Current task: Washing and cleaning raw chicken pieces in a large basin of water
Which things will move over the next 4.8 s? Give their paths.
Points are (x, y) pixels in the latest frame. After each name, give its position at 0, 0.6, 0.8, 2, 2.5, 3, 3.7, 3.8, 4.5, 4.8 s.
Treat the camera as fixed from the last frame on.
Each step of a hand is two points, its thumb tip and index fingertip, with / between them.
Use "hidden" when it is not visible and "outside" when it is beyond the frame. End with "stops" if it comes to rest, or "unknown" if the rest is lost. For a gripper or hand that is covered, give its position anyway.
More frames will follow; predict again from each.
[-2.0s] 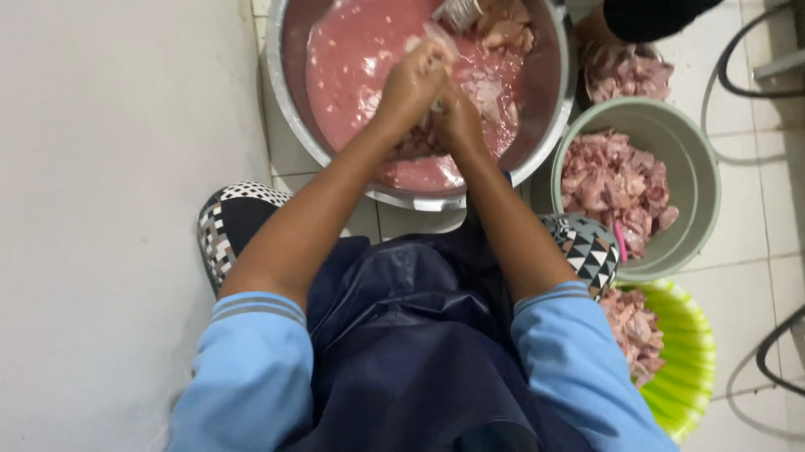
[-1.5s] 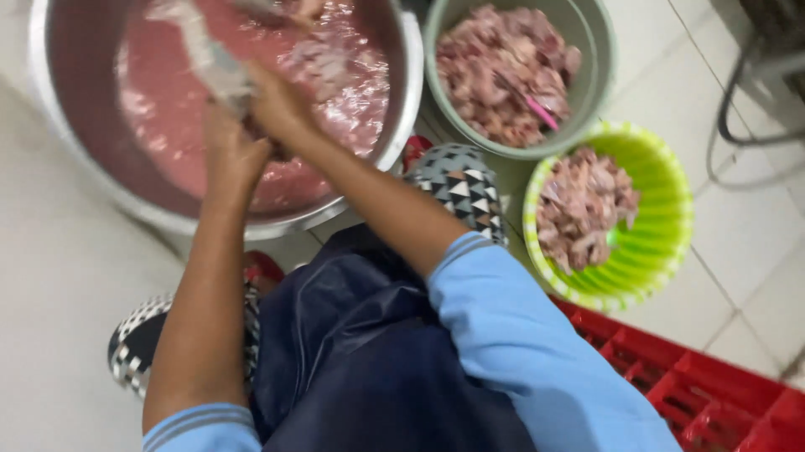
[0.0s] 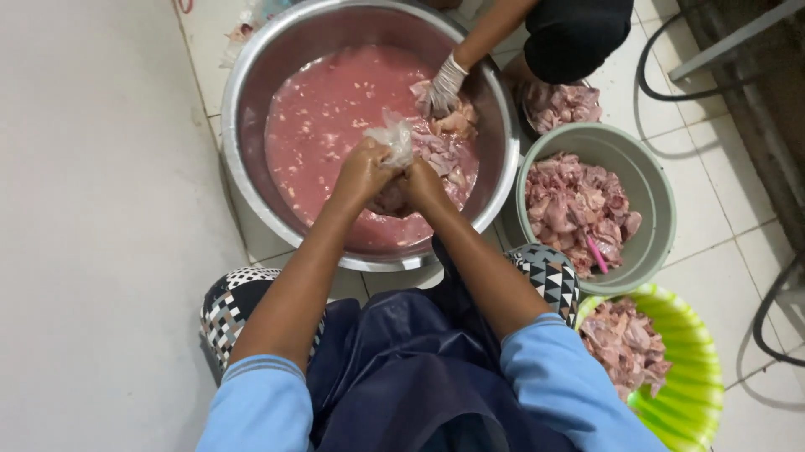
clear plastic bag of chicken: (392, 176) (394, 166) (394, 176) (687, 362) (627, 391) (657, 391) hidden hidden hidden hidden
bunch of raw chicken pieces: (436, 153) (436, 153) (436, 153) (436, 153) (436, 153) (436, 153) (436, 153) (436, 153) (367, 171) (369, 184)
left hand: (398, 170)/(388, 164) (381, 163)/(388, 150) (380, 169)/(392, 164) unknown
right hand: (394, 181)/(399, 180) (398, 172)/(400, 167) (399, 177)/(394, 165) (708, 370)/(704, 360) (647, 410)/(646, 407) (705, 404)/(702, 400) (450, 173)/(451, 166) (431, 170)/(433, 158) (376, 192)/(382, 175) (373, 185)/(385, 184)

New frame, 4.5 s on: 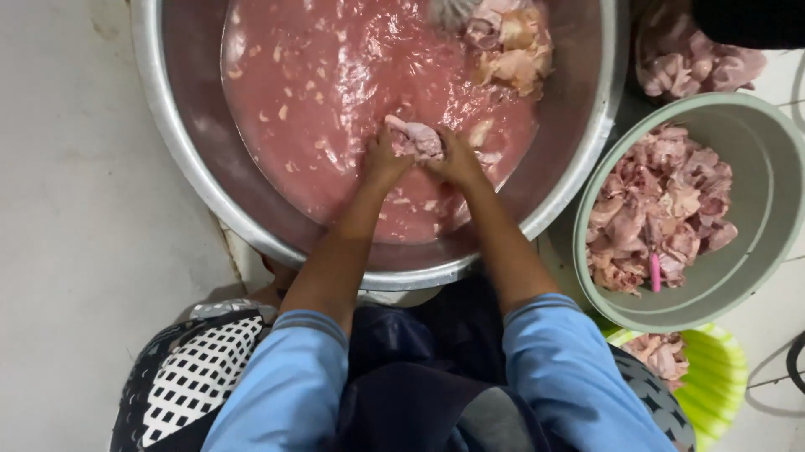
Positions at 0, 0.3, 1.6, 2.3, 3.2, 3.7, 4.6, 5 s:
bunch of raw chicken pieces: (416, 138) (416, 157) (424, 154) (415, 135) (397, 126) (401, 146) (393, 142) (393, 111)
left hand: (416, 157)/(387, 124) (414, 160)/(394, 134) (377, 158)/(369, 155) (417, 156)/(402, 124) (406, 157)/(392, 128) (380, 136)/(346, 112) (400, 144)/(392, 115) (385, 119)/(382, 98)
right hand: (423, 164)/(434, 132) (420, 150)/(435, 142) (457, 131)/(446, 142) (404, 135)/(427, 107) (402, 127)/(427, 99) (417, 135)/(438, 118) (399, 148)/(403, 117) (406, 138)/(405, 89)

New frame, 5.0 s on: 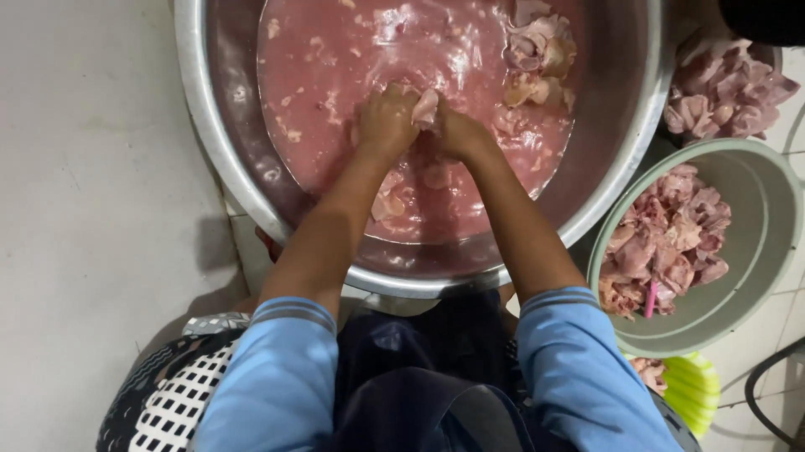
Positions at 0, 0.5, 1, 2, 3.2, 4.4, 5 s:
bunch of raw chicken pieces: (421, 116) (430, 110) (441, 145) (432, 220) (440, 240) (440, 196) (439, 203)
left hand: (411, 122)/(411, 99) (412, 112)/(404, 81) (434, 160)/(439, 132) (446, 231)/(436, 203) (426, 220)/(426, 201) (435, 217)/(432, 191) (434, 185)/(409, 151)
right hand: (429, 145)/(436, 95) (447, 126)/(448, 129) (434, 150)/(450, 122) (436, 238)/(446, 208) (433, 249)/(448, 199) (431, 203)/(451, 178) (479, 203)/(469, 196)

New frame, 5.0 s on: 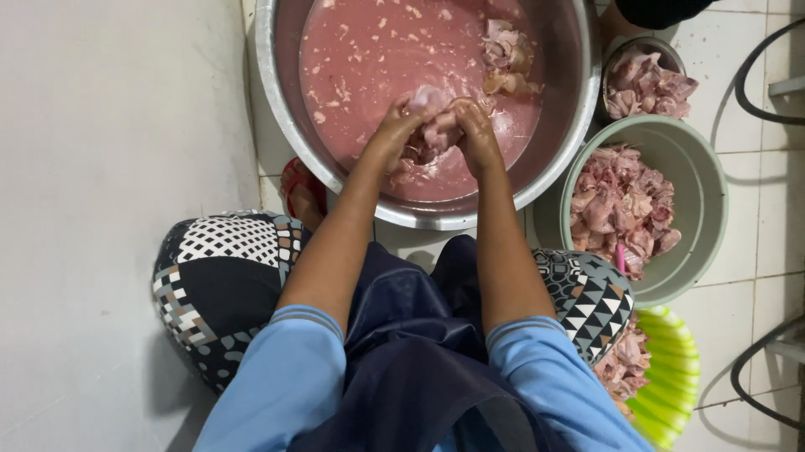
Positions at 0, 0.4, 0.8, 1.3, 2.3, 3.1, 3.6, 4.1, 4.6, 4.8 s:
bunch of raw chicken pieces: (431, 123) (427, 106) (432, 126) (435, 123) (437, 119) (434, 115) (430, 112) (381, 126) (391, 112) (404, 111)
left hand: (427, 105)/(406, 99) (421, 101)/(411, 90) (380, 95)/(377, 98) (436, 113)/(433, 110) (424, 121)/(409, 107) (437, 133)/(418, 119) (395, 102)/(377, 89) (374, 131)/(350, 135) (389, 106)/(368, 106) (403, 106)/(384, 93)
right hand: (461, 105)/(453, 107) (443, 115)/(450, 90) (466, 118)/(465, 120) (454, 119)/(453, 103) (454, 110)/(461, 97) (447, 125)/(458, 95) (460, 113)/(473, 97) (385, 143)/(391, 109) (401, 135)/(407, 101) (403, 108)/(417, 82)

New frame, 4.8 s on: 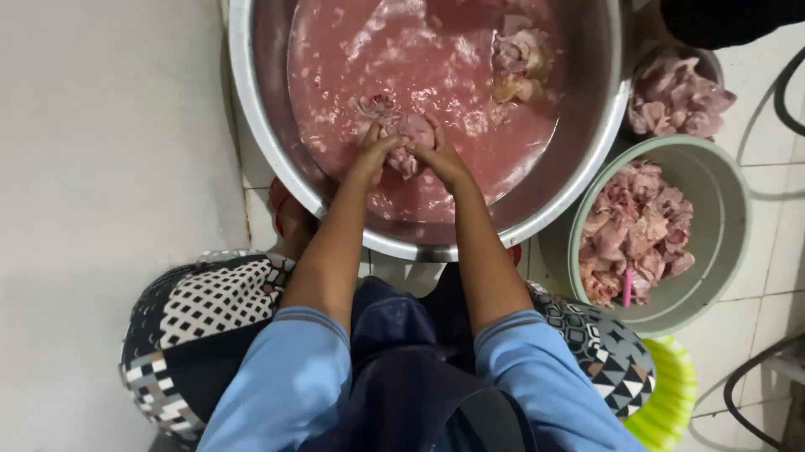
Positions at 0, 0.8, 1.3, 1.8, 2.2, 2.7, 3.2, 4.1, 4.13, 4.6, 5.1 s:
bunch of raw chicken pieces: (407, 142) (455, 167) (479, 170) (492, 170) (503, 158) (493, 167) (482, 164) (459, 174) (458, 174) (458, 179) (465, 189)
left hand: (407, 137)/(386, 116) (447, 149)/(436, 133) (481, 172)/(453, 121) (490, 199)/(467, 140) (475, 211)/(482, 140) (479, 194)/(471, 130) (470, 185)/(458, 134) (461, 195)/(464, 136) (461, 196)/(464, 138) (451, 203)/(469, 155) (458, 210)/(470, 165)
right hand: (407, 144)/(423, 112) (464, 193)/(476, 137) (496, 208)/(499, 163) (485, 191)/(529, 146) (482, 185)/(520, 155) (485, 192)/(532, 132) (473, 176)/(517, 140) (465, 195)/(482, 141) (465, 196)/(475, 148) (468, 189)/(475, 155) (485, 195)/(483, 167)

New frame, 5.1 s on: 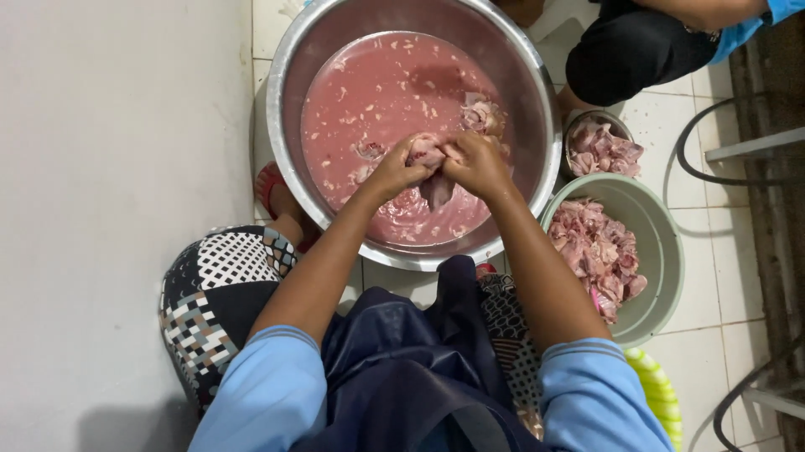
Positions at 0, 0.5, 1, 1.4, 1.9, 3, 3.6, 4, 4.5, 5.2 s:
bunch of raw chicken pieces: (431, 163) (404, 178) (388, 173) (383, 166) (400, 166) (416, 156) (413, 145) (419, 155) (426, 151) (430, 139)
left hand: (428, 180)/(434, 146) (403, 171)/(395, 154) (378, 164)/(383, 166) (381, 155)/(378, 156) (406, 150)/(391, 146) (415, 165)/(408, 134) (414, 151)/(395, 122) (404, 143)/(416, 139) (431, 168)/(420, 121) (426, 156)/(416, 129)
right hand: (447, 167)/(442, 144) (411, 167)/(410, 157) (426, 154)/(428, 150) (376, 184)/(380, 150) (402, 172)/(400, 154) (420, 173)/(414, 145) (420, 164)/(427, 126) (418, 171)/(425, 133) (437, 135)/(429, 135) (436, 152)/(440, 129)

